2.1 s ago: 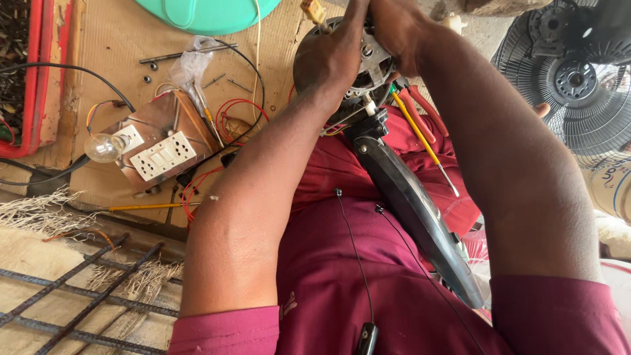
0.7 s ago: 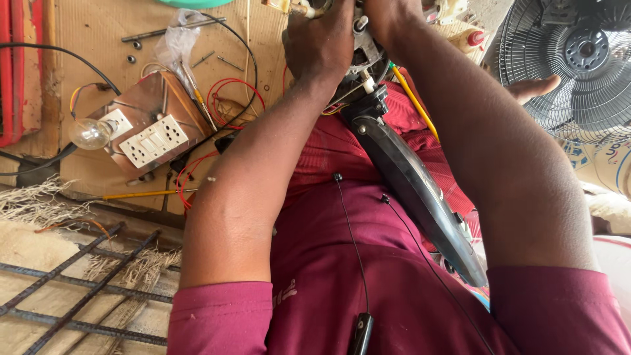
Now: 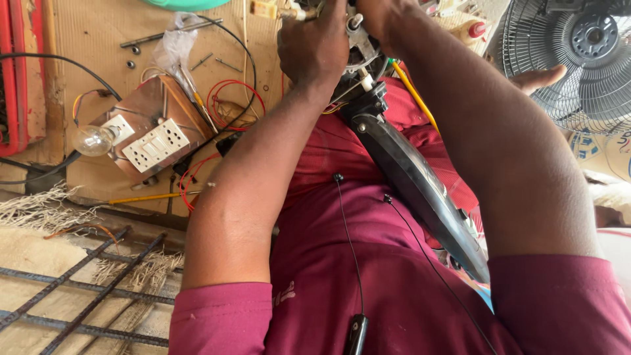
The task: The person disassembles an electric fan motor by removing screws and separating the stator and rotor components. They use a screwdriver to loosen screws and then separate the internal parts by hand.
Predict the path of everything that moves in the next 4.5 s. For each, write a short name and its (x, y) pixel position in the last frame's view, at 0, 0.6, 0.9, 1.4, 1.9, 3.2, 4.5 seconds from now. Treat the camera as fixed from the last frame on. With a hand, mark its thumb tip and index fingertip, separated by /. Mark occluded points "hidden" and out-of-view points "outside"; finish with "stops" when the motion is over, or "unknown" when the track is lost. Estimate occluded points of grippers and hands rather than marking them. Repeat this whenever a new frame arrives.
metal fan motor: (355, 35) (351, 32) (349, 27) (356, 33) (352, 32) (343, 24) (344, 27)
red-handled pliers: (408, 69) (408, 69) (408, 69) (399, 76) (480, 51) hidden hidden
left hand: (342, 2)/(318, 11) (333, 10)/(331, 14) (336, 12)/(338, 12) (348, 3)/(340, 14) (336, 11)/(333, 24) (332, 4)/(325, 23) (329, 37)/(332, 13)
right hand: outside/(343, 6) (394, 88)/(415, 83) (388, 87)/(418, 82) (398, 88)/(409, 97) (481, 112)/(485, 54) (440, 94)/(443, 55) (344, 33)/(353, 22)

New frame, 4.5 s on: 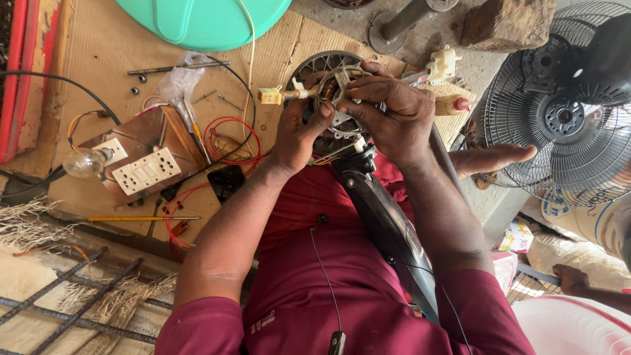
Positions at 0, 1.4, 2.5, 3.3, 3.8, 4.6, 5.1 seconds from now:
left hand: (327, 107)/(332, 80) (333, 111)/(329, 73) (326, 108)/(326, 74) (328, 108)/(324, 71) (327, 106)/(324, 70) (327, 106)/(324, 69) (328, 105)/(324, 75)
right hand: (341, 110)/(350, 101) (340, 86)/(374, 128) (347, 98)/(371, 111) (349, 113)/(337, 106) (349, 92)/(377, 113) (350, 94)/(377, 111) (345, 93)/(363, 95)

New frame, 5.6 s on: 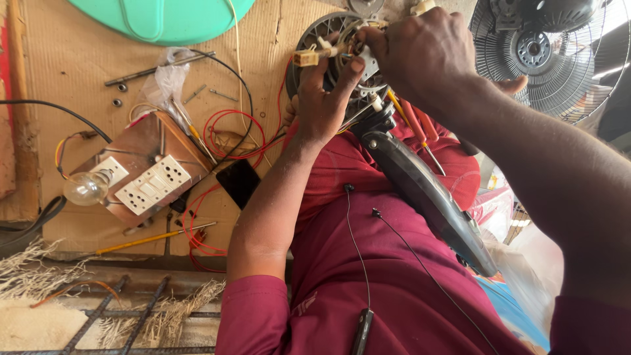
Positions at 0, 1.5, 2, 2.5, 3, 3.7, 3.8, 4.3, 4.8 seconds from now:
metal fan motor: (362, 55) (427, 154) (536, 172) (442, 99) (360, 88) (369, 74) (372, 73) (368, 76) (373, 58)
black fan stand neck: (426, 197) (483, 225) (496, 241) (467, 213) (440, 200) (436, 181) (436, 180) (435, 184) (465, 190)
left hand: (359, 66)/(343, 40) (401, 218)/(394, 87) (468, 161)/(489, 97) (444, 61)/(423, 26) (359, 67)/(360, 44) (369, 50)/(362, 28) (374, 45)/(363, 29) (370, 43)/(358, 39) (366, 25)/(359, 28)
right hand: (368, 34)/(399, 62) (464, 81)/(399, 92) (565, 112)/(492, 91) (463, 101)/(410, 84) (372, 112)/(383, 60) (382, 36)/(366, 22) (385, 29)/(367, 21) (378, 44)/(373, 37) (418, 99)/(417, 96)

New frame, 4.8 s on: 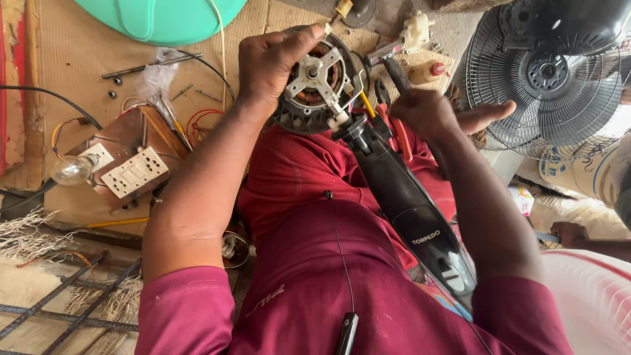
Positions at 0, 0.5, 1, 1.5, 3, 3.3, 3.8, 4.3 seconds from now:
metal fan motor: (314, 75) (316, 92) (315, 83) stops
black fan stand neck: (409, 212) (390, 204) stops
long thin screw: (181, 93) (181, 93) (181, 93) hidden (321, 153) (304, 147) (256, 82) (274, 84)
long thin screw: (208, 96) (208, 96) (208, 96) hidden (316, 171) (335, 141) (367, 91) (366, 89)
left hand: (314, 40)/(314, 41) (325, 63)/(309, 77) (196, 98)/(192, 103) (188, 88)/(178, 82) (313, 152)/(317, 151) (297, 140)/(299, 125) (251, 76)/(244, 50) (262, 78)/(260, 59)
right hand: (392, 112)/(394, 108) (370, 111)/(372, 102) (378, 126)/(387, 111) (386, 116)/(385, 113) (345, 171)/(336, 158) (366, 163)/(358, 161) (389, 99)/(384, 89) (384, 94)/(380, 84)

